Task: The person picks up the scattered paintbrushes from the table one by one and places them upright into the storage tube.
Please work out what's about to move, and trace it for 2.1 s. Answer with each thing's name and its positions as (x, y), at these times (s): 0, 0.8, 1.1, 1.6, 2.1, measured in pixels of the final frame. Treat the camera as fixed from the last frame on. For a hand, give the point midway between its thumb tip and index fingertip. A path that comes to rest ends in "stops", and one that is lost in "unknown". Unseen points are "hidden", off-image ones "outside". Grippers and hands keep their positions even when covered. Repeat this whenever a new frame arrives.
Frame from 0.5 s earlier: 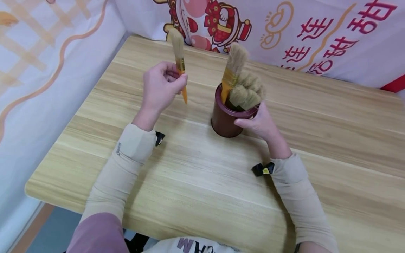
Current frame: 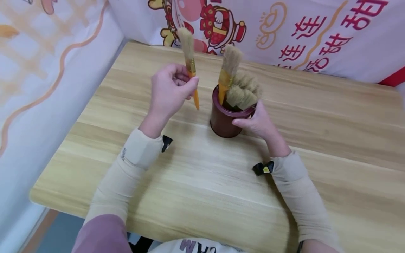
paintbrush with orange handle: (191, 68) (227, 68) (230, 101) hidden hidden
left hand: (191, 76) (227, 79) (227, 83) (217, 76) unknown

